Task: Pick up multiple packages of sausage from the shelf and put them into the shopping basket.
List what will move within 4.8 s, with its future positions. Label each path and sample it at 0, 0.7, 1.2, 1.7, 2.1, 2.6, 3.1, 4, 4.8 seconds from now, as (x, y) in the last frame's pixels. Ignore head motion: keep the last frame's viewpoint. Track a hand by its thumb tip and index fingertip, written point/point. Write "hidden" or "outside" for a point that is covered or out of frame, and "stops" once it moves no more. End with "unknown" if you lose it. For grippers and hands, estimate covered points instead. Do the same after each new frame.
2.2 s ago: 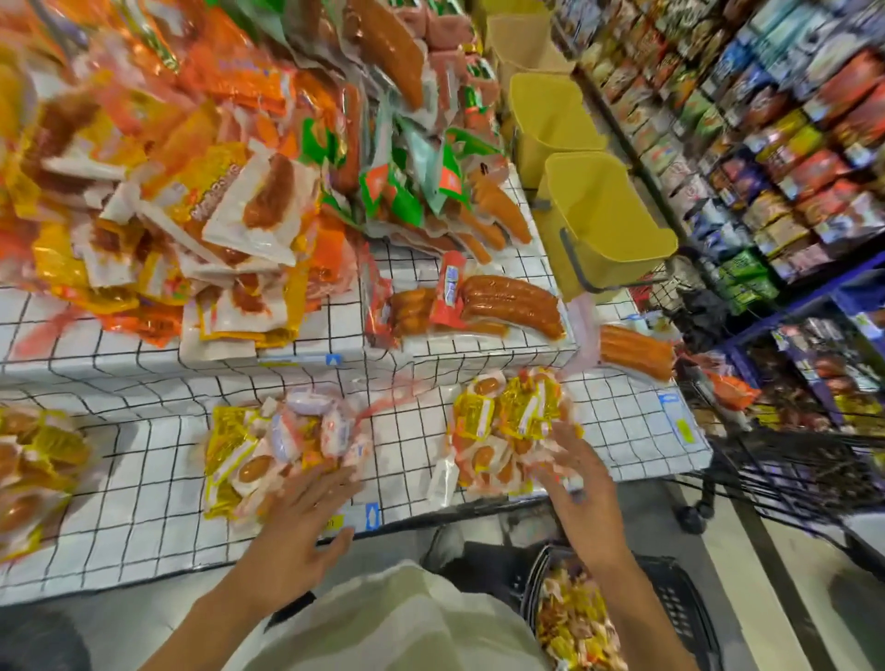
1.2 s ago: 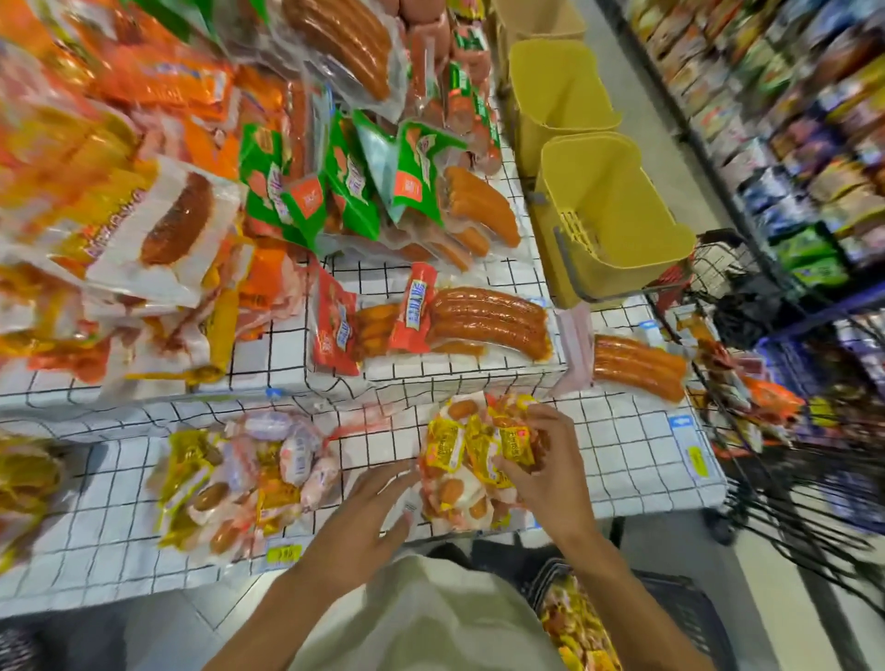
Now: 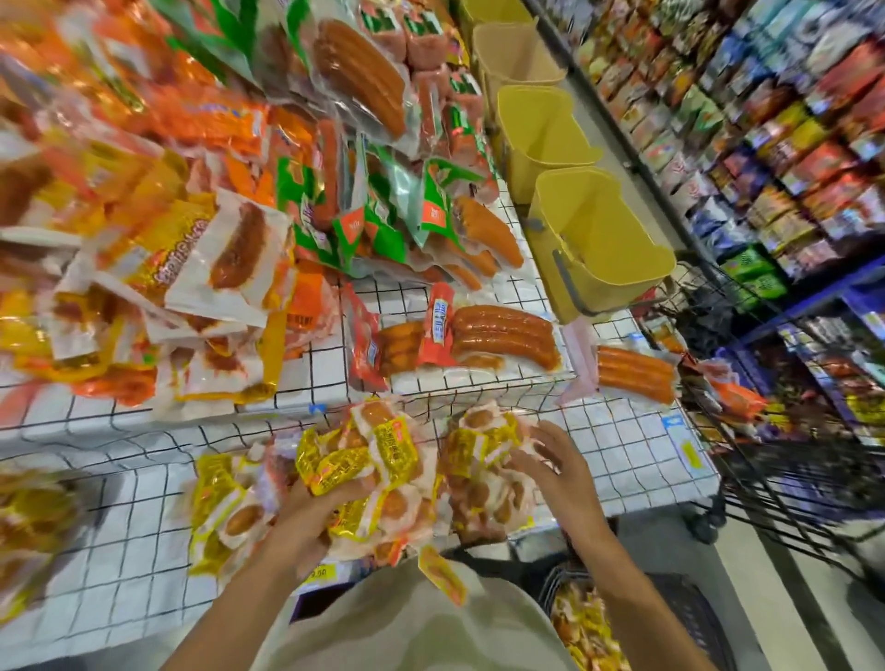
mesh bag of yellow sausage packets: (371, 477) (376, 511) (344, 514) (278, 552) (298, 580) outside outside (612, 645) (629, 621)
mesh bag of yellow sausage packets: (487, 470) (466, 475) (458, 486) (433, 585) (465, 668) outside outside outside outside
left hand: (378, 497)/(368, 454) (386, 523)/(352, 481) (346, 522)/(335, 494) (261, 559)/(273, 520) (279, 594)/(292, 546) outside/(486, 651) outside (620, 656)/(623, 631) (635, 632)/(635, 608)
right hand: (513, 455)/(531, 428) (464, 461)/(477, 456) (476, 479)/(474, 473) (437, 594)/(446, 577) outside/(489, 666) outside outside outside outside

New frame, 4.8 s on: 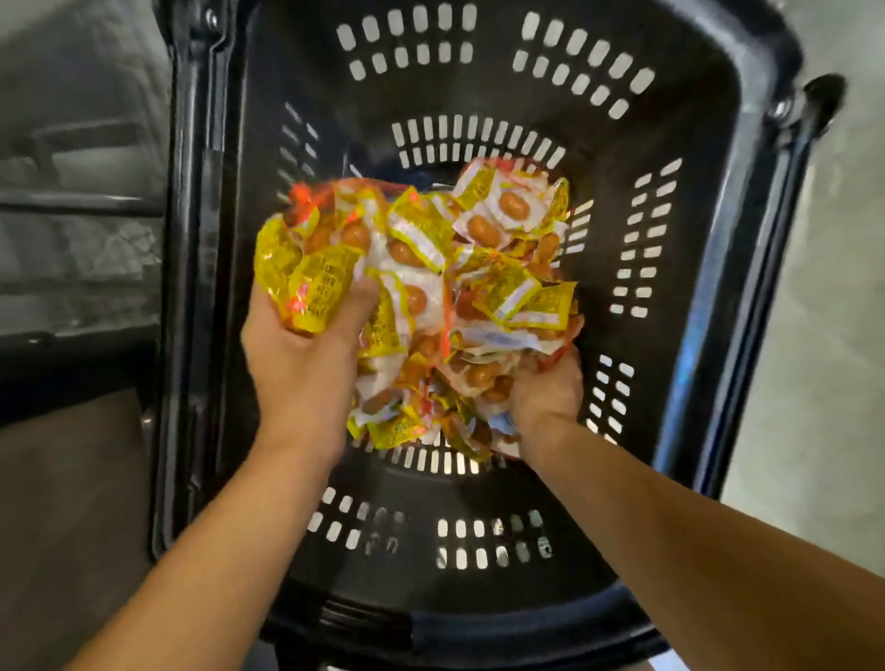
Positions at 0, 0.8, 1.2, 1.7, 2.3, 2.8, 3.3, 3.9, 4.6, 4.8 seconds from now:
mesh bag of yellow sausage packets: (355, 277) (404, 256) (404, 256) (404, 256) hidden hidden hidden hidden hidden hidden
left hand: (370, 281)/(320, 246) (402, 437)/(387, 383) unknown
right hand: (529, 348)/(549, 332) (536, 443)/(548, 387) unknown

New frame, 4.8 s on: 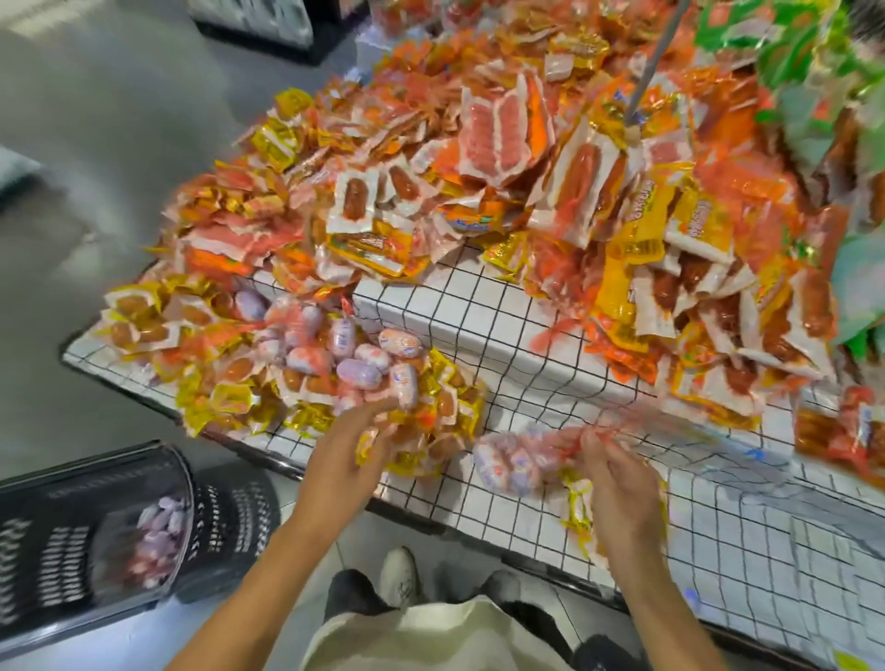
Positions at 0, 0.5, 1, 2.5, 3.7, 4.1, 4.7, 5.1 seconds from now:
red net of lilac mini sausages: (517, 461) (494, 469) (492, 473) (438, 428) (295, 391) (288, 378) (239, 328) (193, 351)
red net of lilac mini sausages: (359, 362) (362, 367) (358, 368) (327, 462) (158, 449) (4, 457) outside outside
left hand: (392, 430)/(402, 405) (349, 381)/(344, 374) (336, 391)/(338, 389) (275, 422)/(293, 416) (75, 431)/(114, 438) outside outside outside
right hand: (596, 429)/(563, 435) (527, 426)/(506, 433) (521, 452)/(506, 459) (473, 336)/(464, 364) (256, 326)/(273, 336) (240, 294)/(260, 313) (118, 218)/(104, 235) outside

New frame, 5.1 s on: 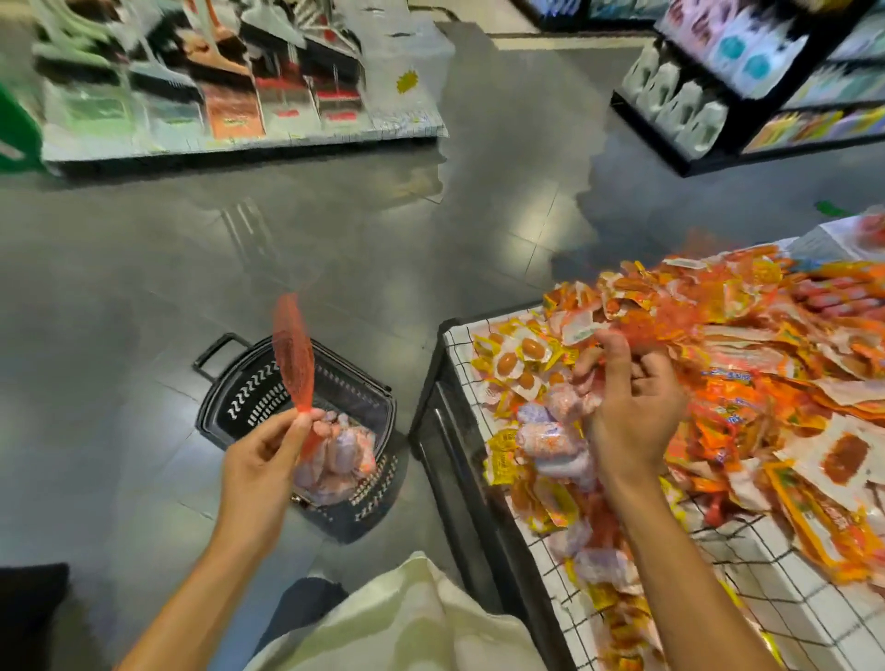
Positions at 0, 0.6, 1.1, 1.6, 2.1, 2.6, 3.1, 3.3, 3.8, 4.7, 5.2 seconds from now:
red net of lilac mini sausages: (557, 433) (357, 413) (342, 437) (331, 432) (348, 445) (348, 445) (348, 445) (348, 445) hidden hidden hidden
red net of lilac mini sausages: (332, 463) (218, 421) (274, 416) (274, 421) (281, 412) (281, 412) (281, 412) (281, 412) hidden hidden hidden
left hand: (308, 418)/(323, 410) (202, 412)/(210, 406) (265, 419)/(268, 418) (270, 426)/(273, 421) (281, 435)/(276, 427) (234, 376)/(225, 358) (248, 422)/(262, 379) (296, 450)/(316, 413) (511, 630)/(539, 580) outside outside
right hand: (617, 331)/(601, 345) (331, 351)/(324, 363) (315, 395)/(310, 401) (311, 403)/(308, 410) (321, 438)/(326, 424) (301, 357)/(309, 345) (313, 452)/(350, 423) (365, 507)/(405, 477) outside outside outside

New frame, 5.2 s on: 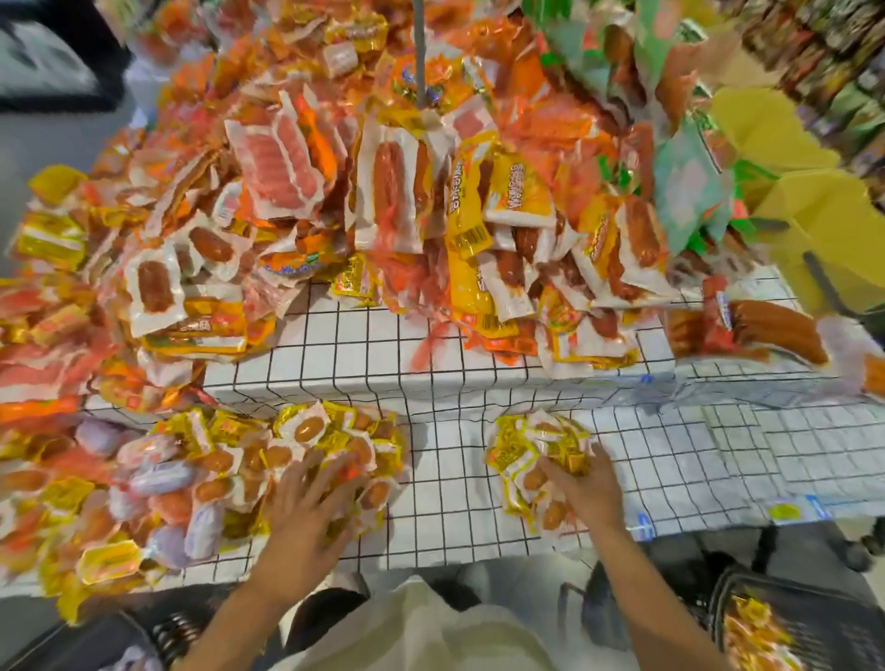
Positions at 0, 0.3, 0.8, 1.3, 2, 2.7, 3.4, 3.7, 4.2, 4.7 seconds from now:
mesh bag of yellow sausage packets: (541, 468) (528, 476) (512, 480) (502, 482) (502, 481) (483, 497) (613, 609) outside outside outside
mesh bag of yellow sausage packets: (343, 459) (343, 459) (343, 459) (351, 466) (361, 471) (346, 480) (457, 526) (644, 621) outside outside
left hand: (354, 521)/(369, 478) (355, 520)/(369, 479) (313, 483)/(282, 443) (349, 455)/(313, 428) (369, 463)/(347, 437) (321, 476)/(331, 431) (440, 525)/(455, 467) (623, 622)/(635, 549) outside outside
right hand: (539, 462)/(567, 450) (541, 450)/(541, 447) (514, 478)/(522, 462) (491, 477)/(503, 460) (503, 470)/(511, 464) (486, 484)/(500, 471) (644, 623)/(647, 596) outside outside outside

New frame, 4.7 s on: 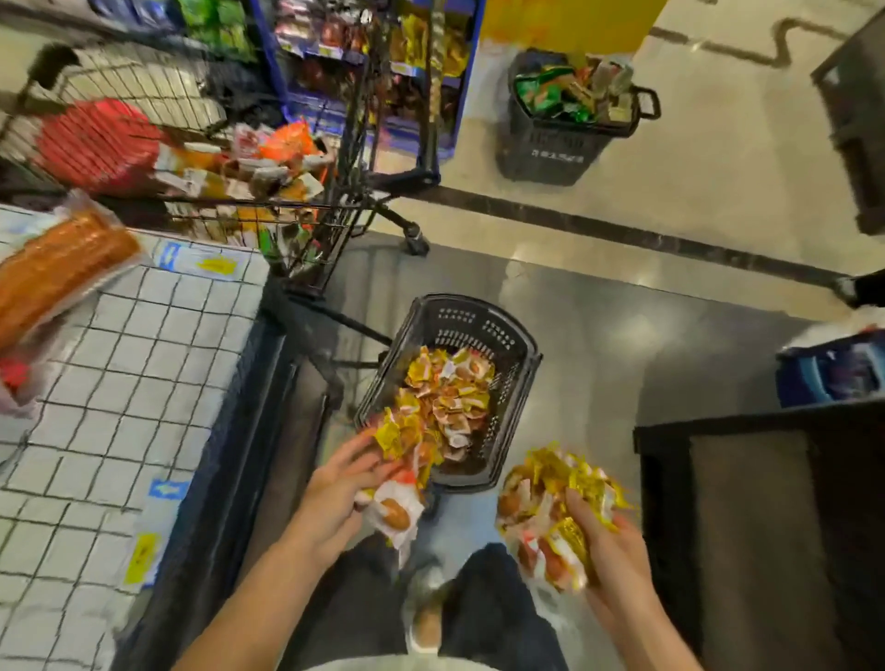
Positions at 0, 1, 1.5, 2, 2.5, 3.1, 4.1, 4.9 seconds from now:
mesh bag of yellow sausage packets: (559, 516) (450, 428) (454, 423) (454, 423) (454, 423) (454, 423) hidden hidden
mesh bag of yellow sausage packets: (398, 477) (410, 413) (411, 420) (411, 420) (411, 420) (411, 420) hidden hidden
left hand: (391, 482)/(390, 438) (409, 435)/(398, 419) (411, 431)/(406, 412) (447, 411)/(431, 371) outside/(347, 668) outside unknown
right hand: (566, 497)/(569, 488) (456, 446)/(461, 446) (464, 437)/(468, 422) (519, 385)/(510, 356) (529, 523)/(487, 459) outside outside unknown

